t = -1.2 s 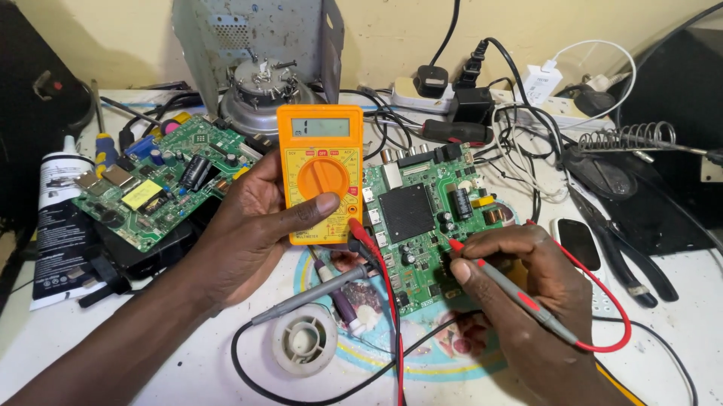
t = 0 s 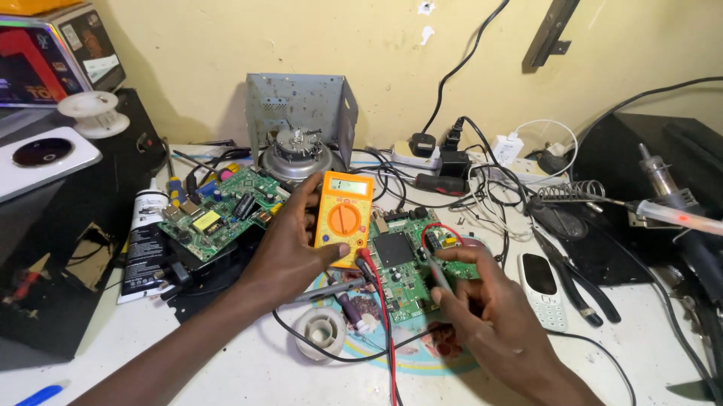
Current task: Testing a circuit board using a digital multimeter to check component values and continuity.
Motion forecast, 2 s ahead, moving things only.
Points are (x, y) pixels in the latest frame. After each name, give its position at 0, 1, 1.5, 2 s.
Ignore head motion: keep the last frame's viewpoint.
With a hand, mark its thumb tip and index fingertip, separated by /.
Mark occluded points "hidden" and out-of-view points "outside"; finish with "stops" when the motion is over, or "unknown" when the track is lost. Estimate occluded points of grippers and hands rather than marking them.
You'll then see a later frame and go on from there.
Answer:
yellow digital multimeter: (343, 219) (292, 227) (291, 221) (291, 221)
red and gray test probe: (441, 277) (419, 336) stops
soldering iron with clear handle: (657, 212) (657, 212) (644, 213) (628, 215)
left hand: (347, 248)/(326, 166) (297, 221)/(269, 179) (367, 276)/(366, 252) (350, 284)/(360, 278)

